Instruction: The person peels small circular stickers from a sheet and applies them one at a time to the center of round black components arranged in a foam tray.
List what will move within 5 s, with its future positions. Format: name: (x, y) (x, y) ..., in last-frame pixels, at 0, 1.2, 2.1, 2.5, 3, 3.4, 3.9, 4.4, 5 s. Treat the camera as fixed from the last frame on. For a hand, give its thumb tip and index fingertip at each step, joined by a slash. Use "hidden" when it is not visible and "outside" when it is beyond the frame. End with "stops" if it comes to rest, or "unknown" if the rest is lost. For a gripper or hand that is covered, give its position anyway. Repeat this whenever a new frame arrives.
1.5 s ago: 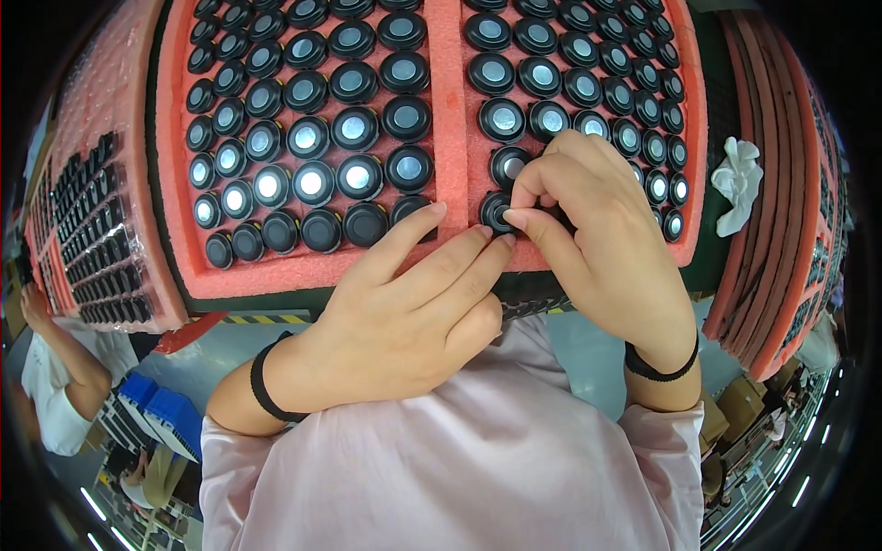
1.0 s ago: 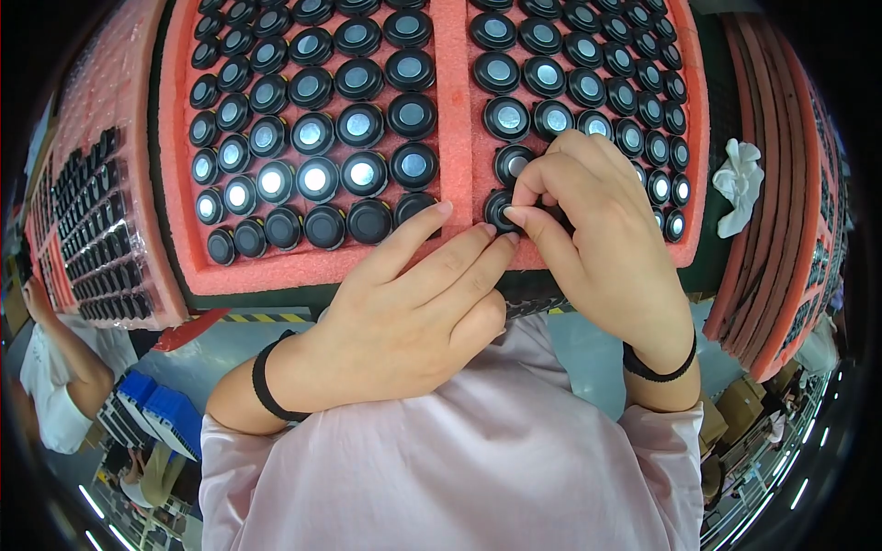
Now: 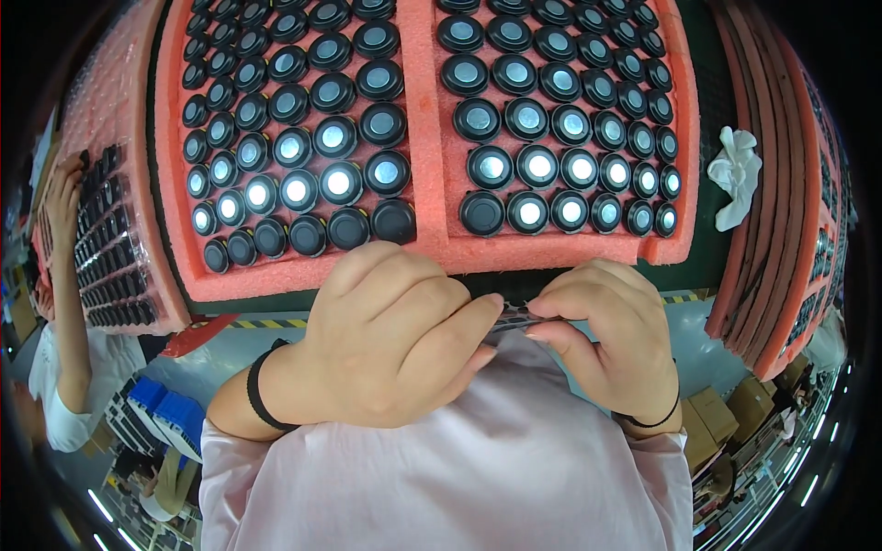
clear sheet of black round stickers: (513, 320) (512, 320) (511, 324) (513, 310) (544, 315) (547, 310) (547, 310) (543, 310) (530, 312)
small black round sticker: hidden hidden (511, 350) (515, 346) (543, 220) (528, 215) stops
left hand: (476, 345)/(481, 305) (471, 338)/(478, 320) (485, 345)/(467, 322) (484, 342)/(463, 315) (518, 338)/(477, 314) (519, 332)/(472, 311) (513, 334)/(473, 308) (512, 334)/(477, 308) (501, 337)/(494, 293)
right hand: (523, 344)/(542, 309) (523, 341)/(536, 328) (527, 350)/(536, 337) (531, 357)/(536, 347) (560, 221)/(569, 207) (549, 213)/(558, 204) (545, 213)/(557, 203) (560, 236)/(575, 223) (532, 338)/(551, 302)

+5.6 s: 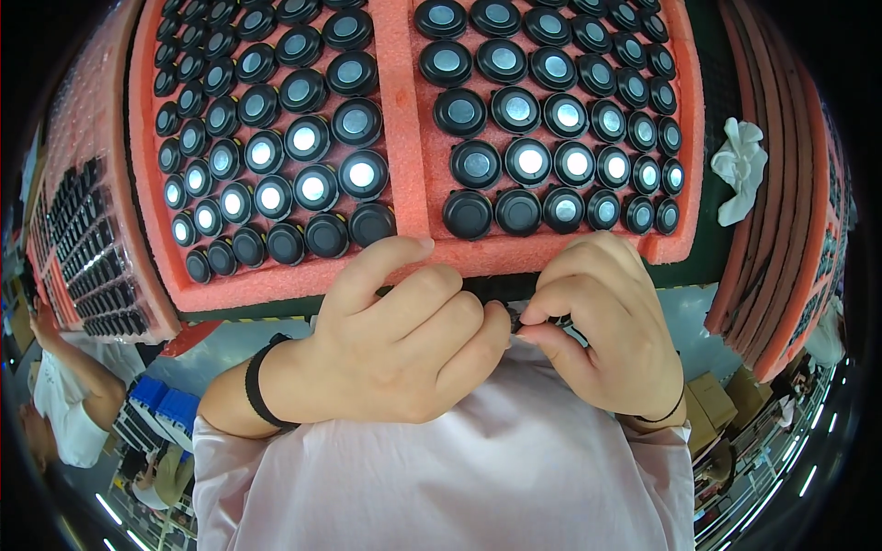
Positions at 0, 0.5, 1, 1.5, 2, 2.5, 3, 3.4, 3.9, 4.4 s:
clear sheet of black round stickers: (518, 320) (519, 321) (516, 320) (515, 318) (563, 331) (569, 320) (569, 320) (572, 319) (558, 315) (549, 318)
small black round sticker: hidden hidden (520, 335) (522, 333) (591, 235) (565, 208) stops
left hand: (487, 334)/(486, 312) (487, 335)/(486, 316) (493, 340)/(485, 313) (493, 341)/(481, 309) (519, 336)/(508, 310) (524, 316)/(512, 301) (520, 320)/(514, 303) (523, 323)/(512, 303) (524, 333)/(521, 291) (506, 329)/(516, 308)
right hand: (526, 334)/(539, 316) (529, 336)/(543, 317) (528, 335)/(543, 317) (526, 341)/(547, 324) (591, 247)/(611, 235) (581, 213)/(596, 208) (579, 214)/(593, 208) (591, 214)/(608, 210) (541, 335)/(574, 297) (551, 335)/(573, 312)

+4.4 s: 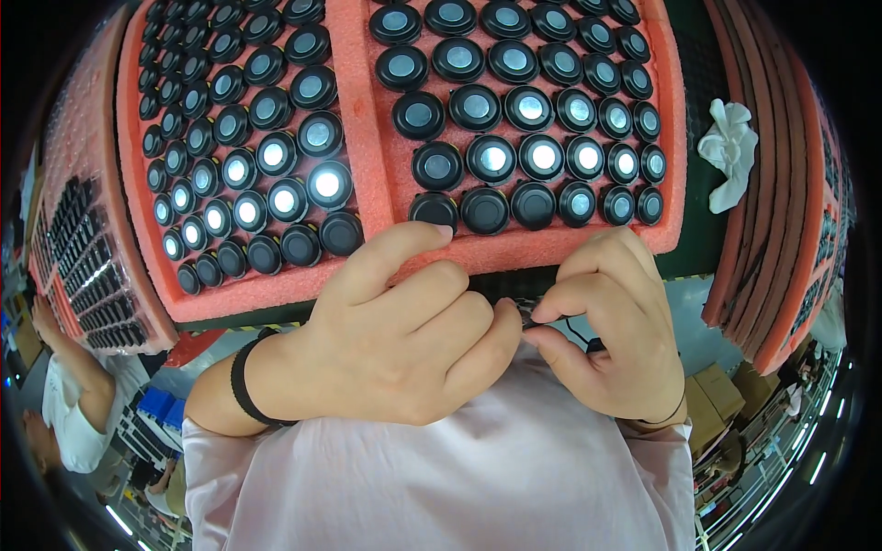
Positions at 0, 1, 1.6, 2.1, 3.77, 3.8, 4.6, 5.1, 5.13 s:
clear sheet of black round stickers: (528, 317) (526, 311) (556, 320) (578, 309) (576, 304) (576, 305) (569, 301) stops
small black round sticker: hidden (527, 316) (594, 275) (578, 206) (570, 204) stops
left hand: (485, 330)/(492, 308) (490, 328)/(488, 301) (497, 329)/(499, 297) (524, 301)/(525, 290) (534, 311)/(541, 278) (534, 312)/(541, 280) (531, 314)/(544, 286) (536, 313)/(546, 275) (536, 312)/(546, 274)
right hand: (533, 334)/(549, 311) (534, 326)/(553, 306) (583, 289)/(606, 269) (594, 211)/(604, 204) (561, 319)/(590, 286) (562, 320)/(590, 288) (565, 315)/(593, 303) stops

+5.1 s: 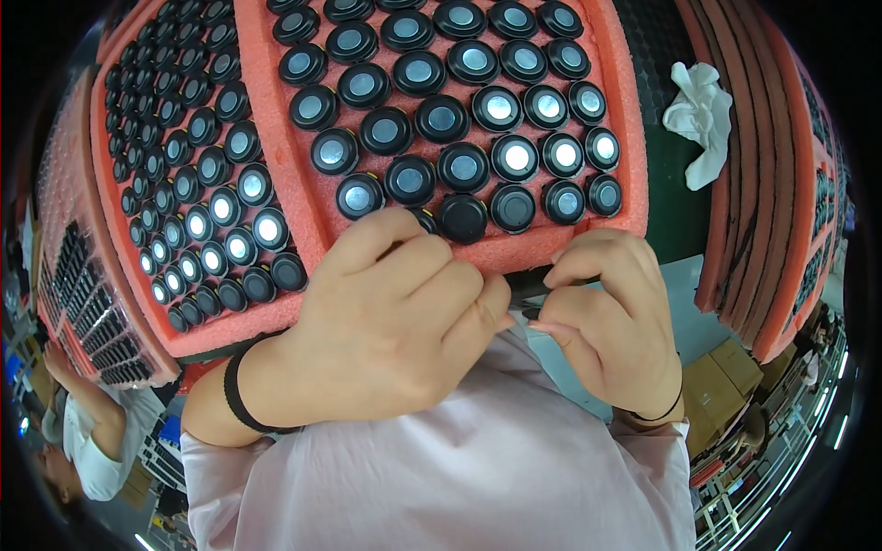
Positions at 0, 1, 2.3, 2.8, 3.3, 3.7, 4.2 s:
clear sheet of black round stickers: (522, 306) (568, 306) (573, 306) (555, 301) (561, 297) (563, 295) (567, 291)
small black round sticker: (531, 314) (562, 203) stops
left hand: (489, 324)/(492, 285) (510, 303)/(512, 293) (512, 304)/(514, 295) (510, 318)/(509, 293) (516, 315)/(517, 291) unknown
right hand: (530, 326)/(551, 310) (577, 207)/(590, 201) (590, 218)/(608, 200) (566, 309)/(590, 297) (563, 307)/(592, 295) (566, 304)/(596, 293) (570, 298)/(601, 290)

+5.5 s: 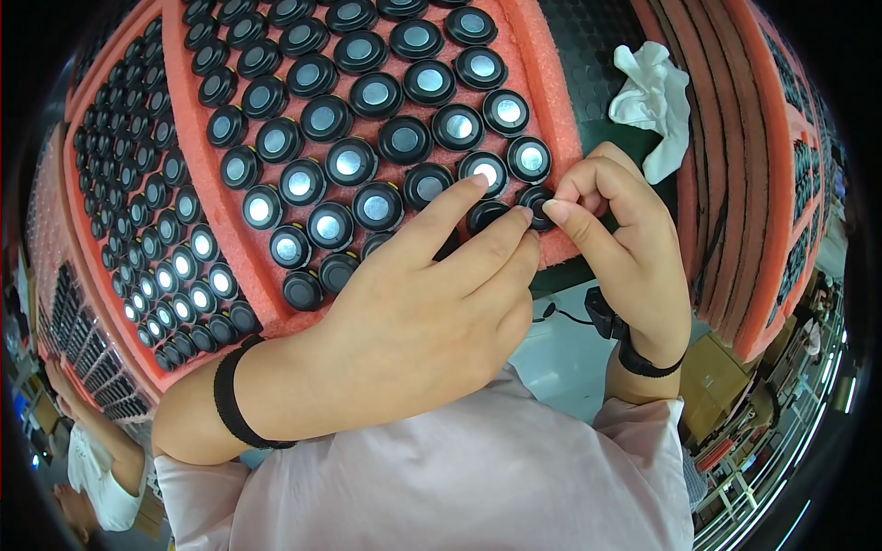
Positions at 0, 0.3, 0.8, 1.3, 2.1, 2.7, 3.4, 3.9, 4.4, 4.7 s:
clear sheet of black round stickers: (544, 311) (546, 309) (547, 307) (549, 306) (550, 305) (476, 336) (331, 357) (331, 332) (331, 318) (331, 318)
small black round sticker: hidden hidden hidden hidden hidden (516, 334) (331, 352) (326, 323) (329, 306) (330, 302)

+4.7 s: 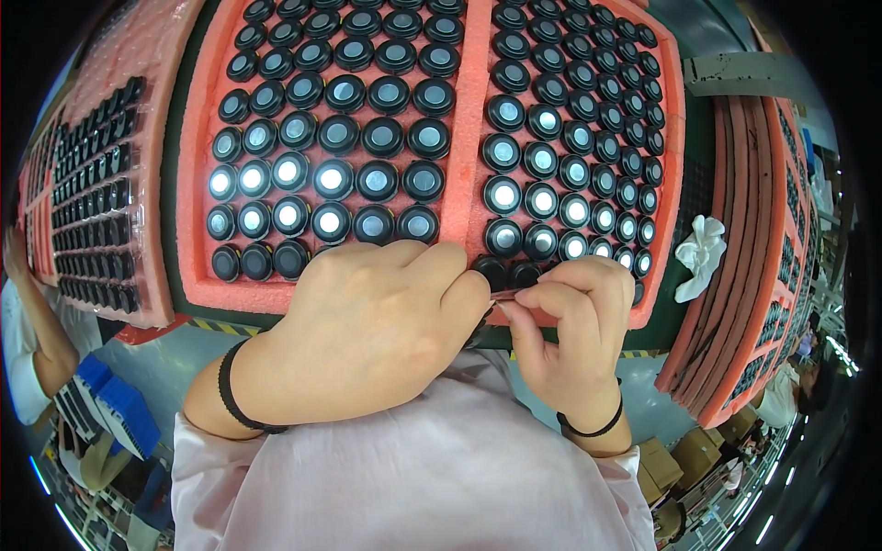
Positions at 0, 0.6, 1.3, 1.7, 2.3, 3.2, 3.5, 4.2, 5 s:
clear sheet of black round stickers: (496, 307) (500, 341) (487, 355) (490, 355) (490, 354) (490, 351) (469, 357) (433, 363) (452, 375)
small black round sticker: (506, 295) (524, 260) (509, 239) stops
left hand: (447, 307)/(450, 300) (454, 330)/(452, 316) (455, 338)/(443, 330) (456, 340)/(443, 332) unknown
right hand: (509, 310)/(522, 296) (523, 272)/(539, 260) (517, 247)/(528, 242) (519, 241)/(532, 239) (521, 240)/(532, 236) (526, 307)/(500, 269) (497, 352)/(484, 316) (453, 381)/(462, 327) (457, 383)/(463, 360)

